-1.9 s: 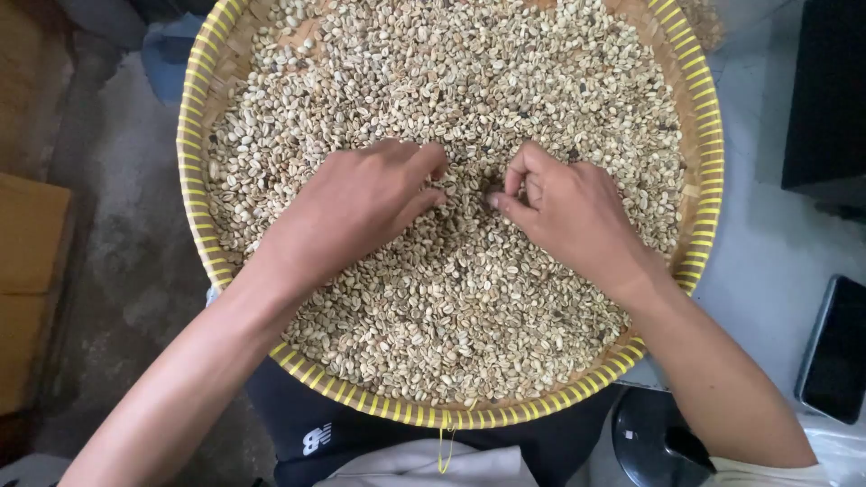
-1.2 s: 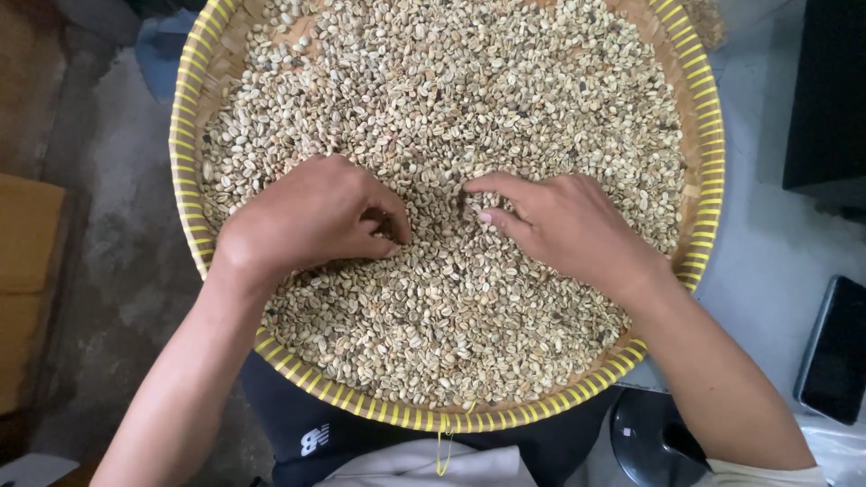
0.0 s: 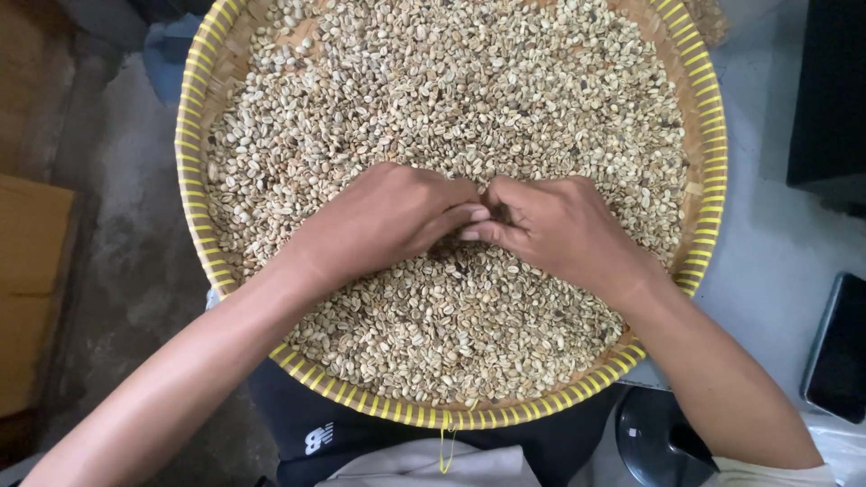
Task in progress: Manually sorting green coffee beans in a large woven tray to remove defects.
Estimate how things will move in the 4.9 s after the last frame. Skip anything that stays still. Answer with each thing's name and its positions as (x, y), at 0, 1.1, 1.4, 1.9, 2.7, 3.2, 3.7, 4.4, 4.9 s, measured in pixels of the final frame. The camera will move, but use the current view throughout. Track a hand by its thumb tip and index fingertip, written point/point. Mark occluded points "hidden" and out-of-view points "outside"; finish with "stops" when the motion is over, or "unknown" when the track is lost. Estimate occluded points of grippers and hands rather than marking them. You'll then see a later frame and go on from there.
left hand: (471, 210)/(464, 212) (409, 177)/(422, 179) (400, 171)/(410, 157) (394, 162)/(395, 136) (441, 238)/(429, 185) (439, 191)/(437, 185) (433, 202)/(421, 186) (413, 184)/(420, 179) (411, 184)/(419, 178)
right hand: (479, 221)/(491, 211) (503, 231)/(465, 240) (518, 184)/(486, 173) (519, 180)/(495, 171) (507, 218)/(515, 217) (521, 215)/(498, 211) (498, 224)/(504, 204) (507, 237)/(502, 229) (502, 249)/(490, 237)

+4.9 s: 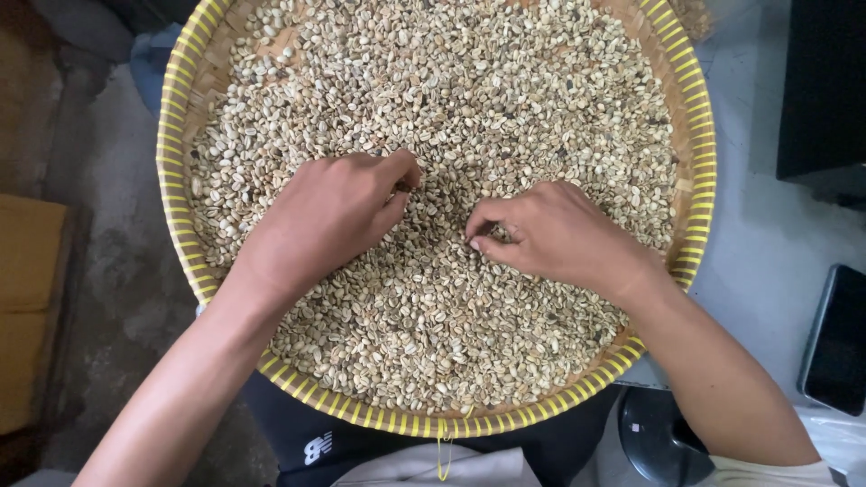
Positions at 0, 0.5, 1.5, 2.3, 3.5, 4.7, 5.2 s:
left hand: (393, 184)/(400, 178) (387, 180)/(395, 176) (392, 184)/(394, 178) (430, 240)/(437, 224) (431, 193)/(427, 180) (416, 219)/(418, 205) (419, 239)/(435, 230)
right hand: (490, 245)/(477, 234) (478, 249)/(468, 233) (484, 252)/(474, 236) (508, 180)/(509, 212) (502, 188)/(489, 211) (520, 180)/(492, 171) (514, 220)/(496, 231)

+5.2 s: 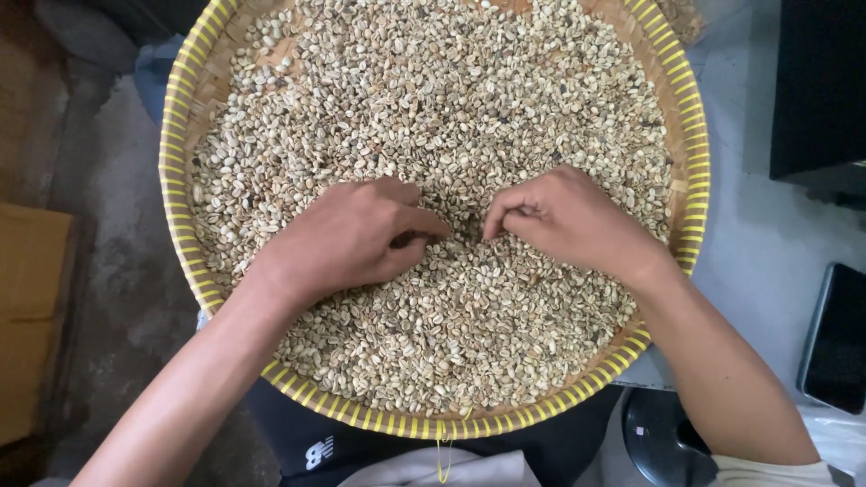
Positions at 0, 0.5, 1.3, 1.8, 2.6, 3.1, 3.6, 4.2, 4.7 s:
left hand: (418, 243)/(433, 233) (413, 234)/(428, 227) (409, 226)/(420, 226) (421, 252)/(433, 235) (416, 222)/(411, 225) (407, 211)/(411, 210) (408, 241)/(405, 243) (417, 221)/(411, 224) (403, 209)/(401, 207)
right hand: (511, 223)/(493, 234) (518, 198)/(492, 202) (488, 234)/(476, 238) (481, 239)/(470, 236) (478, 238)/(466, 236) (469, 244)/(453, 234) (477, 223)/(472, 227) (496, 187)/(485, 203) (494, 194)/(466, 197)

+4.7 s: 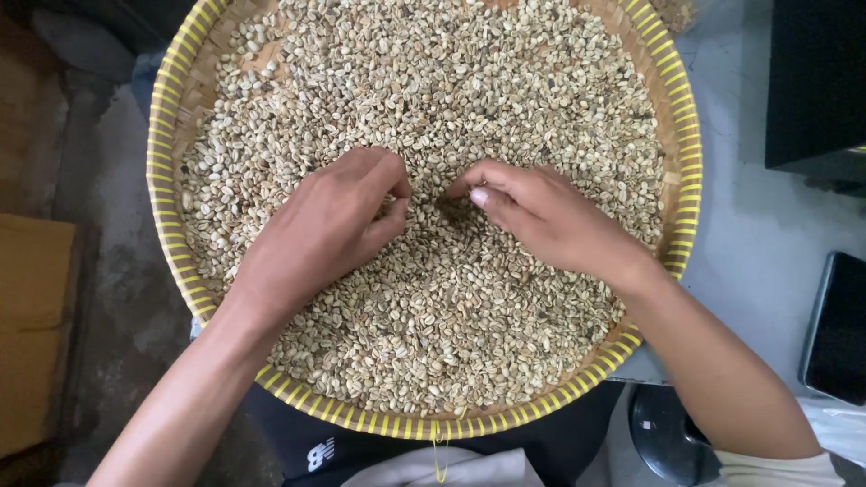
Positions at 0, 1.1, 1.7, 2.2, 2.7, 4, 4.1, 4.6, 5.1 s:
left hand: (394, 205)/(391, 203) (413, 228)/(409, 215) (431, 203)/(422, 195) (456, 225)/(457, 216) (448, 233)/(454, 194) (408, 185)/(388, 164) (428, 221)/(398, 177) (396, 174)/(387, 157) (374, 170)/(387, 166)
right hand: (485, 188)/(458, 191) (494, 177)/(498, 215) (480, 188)/(465, 214) (464, 237)/(472, 247) (548, 114)/(554, 182) (481, 192)/(506, 221) (498, 161)/(484, 181) (493, 187)/(470, 170) (492, 191)/(471, 188)

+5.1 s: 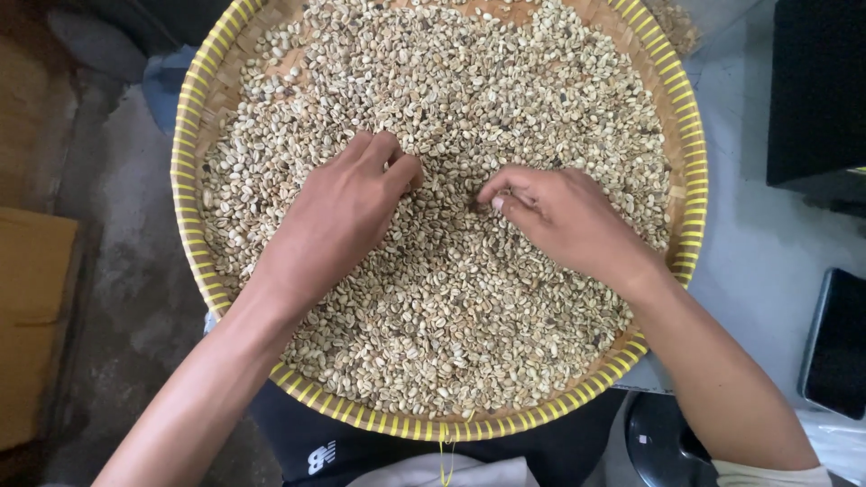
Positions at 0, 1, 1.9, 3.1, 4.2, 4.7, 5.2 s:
left hand: (392, 177)/(404, 174) (422, 215)/(411, 204) (419, 194)/(417, 189) (406, 184)/(414, 173) (406, 207)/(421, 196) (410, 209)/(424, 201) (418, 216)/(427, 207)
right hand: (504, 200)/(483, 198) (500, 225)/(481, 217) (498, 231)/(486, 226) (513, 179)/(511, 198) (518, 200)/(495, 193) (493, 226)/(477, 217) (490, 230)/(476, 222)

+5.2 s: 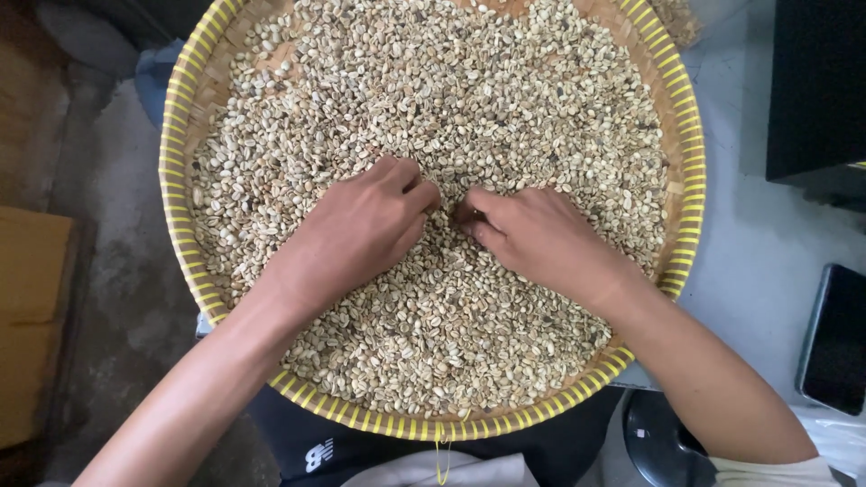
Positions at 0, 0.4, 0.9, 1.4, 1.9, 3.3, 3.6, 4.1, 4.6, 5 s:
left hand: (411, 211)/(420, 203) (428, 224)/(440, 210) (403, 205)/(418, 198) (413, 217)/(420, 205) (421, 218)/(432, 216) (414, 218)/(420, 199) (415, 209)/(418, 190) (407, 187)/(402, 189) (351, 156)/(345, 153) (401, 202)/(407, 212)
right hand: (485, 225)/(471, 216) (527, 163)/(530, 178) (500, 181)/(501, 204) (504, 209)/(488, 204) (492, 200)/(486, 218) (479, 240)/(467, 224) (494, 210)/(481, 194) (493, 208)/(470, 202) (502, 172)/(476, 172) (506, 180)/(479, 181)

